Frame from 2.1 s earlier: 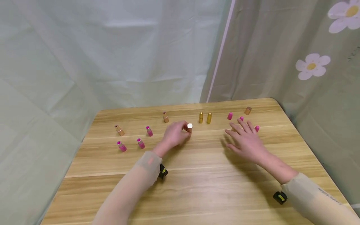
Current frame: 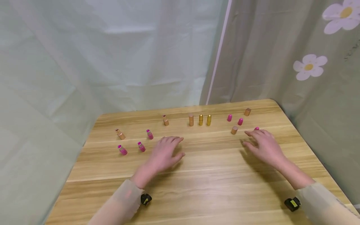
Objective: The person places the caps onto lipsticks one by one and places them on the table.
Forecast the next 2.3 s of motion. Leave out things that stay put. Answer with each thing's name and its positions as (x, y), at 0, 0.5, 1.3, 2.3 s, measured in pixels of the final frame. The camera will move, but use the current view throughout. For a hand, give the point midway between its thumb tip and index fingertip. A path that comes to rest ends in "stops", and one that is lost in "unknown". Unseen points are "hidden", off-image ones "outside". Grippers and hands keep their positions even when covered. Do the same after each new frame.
left hand: (178, 146) (188, 159) (194, 162) (169, 152)
right hand: (239, 138) (255, 128) (250, 130) (251, 131)

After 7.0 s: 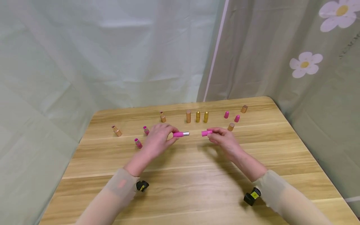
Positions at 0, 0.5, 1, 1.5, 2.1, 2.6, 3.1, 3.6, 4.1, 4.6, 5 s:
pink lipstick cap: (206, 133) (201, 134) (199, 135) (198, 136) (199, 136) (200, 135) (197, 134) (182, 127) (179, 121) (180, 116) (180, 115)
pink lipstick: (179, 134) (184, 135) (187, 135) (188, 136) (189, 136) (191, 138) (191, 138) (182, 131) (179, 124) (181, 121) (181, 120)
left hand: (172, 136) (178, 137) (181, 138) (183, 138) (184, 138) (187, 140) (187, 140) (177, 132) (174, 125) (175, 122) (174, 120)
right hand: (202, 132) (197, 133) (194, 135) (193, 136) (193, 136) (195, 135) (191, 134) (202, 131) (215, 132) (223, 133) (224, 134)

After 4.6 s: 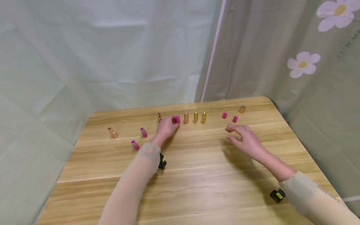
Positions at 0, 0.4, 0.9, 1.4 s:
left hand: (172, 123) (172, 121) (168, 115) (165, 110)
right hand: (221, 134) (222, 135) (228, 130) (237, 123)

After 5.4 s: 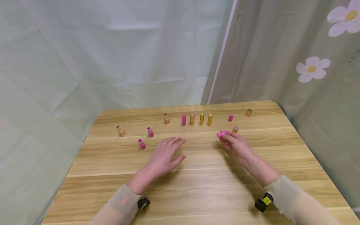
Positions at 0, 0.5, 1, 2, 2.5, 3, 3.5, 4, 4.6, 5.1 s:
pink lipstick cap: (222, 134) (222, 136) (220, 134) (220, 134) (218, 134) (214, 135) (208, 135) (204, 137) (200, 138) (200, 137)
pink lipstick: (142, 145) (142, 145) (142, 145) (142, 145) (148, 141) (169, 140) (181, 142) (185, 141) (188, 141) (190, 140)
left hand: (179, 148) (148, 138) (130, 143) (135, 147) (142, 144) (163, 142) (175, 144) (179, 143) (183, 143) (186, 141)
right hand: (215, 134) (216, 136) (214, 134) (214, 134) (212, 135) (209, 135) (202, 136) (197, 137) (194, 139) (193, 138)

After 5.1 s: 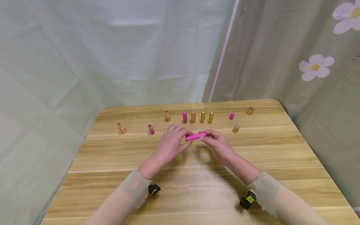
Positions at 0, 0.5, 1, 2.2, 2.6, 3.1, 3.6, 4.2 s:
pink lipstick cap: (201, 135) (200, 136) (191, 133) (178, 117) stops
pink lipstick: (191, 137) (190, 139) (186, 137) (178, 122) stops
left hand: (187, 139) (186, 140) (181, 138) (172, 124) (172, 122) (171, 121) (170, 126) (184, 141)
right hand: (194, 136) (193, 136) (192, 135) (223, 133) (224, 134) (225, 133) (238, 124) (250, 110)

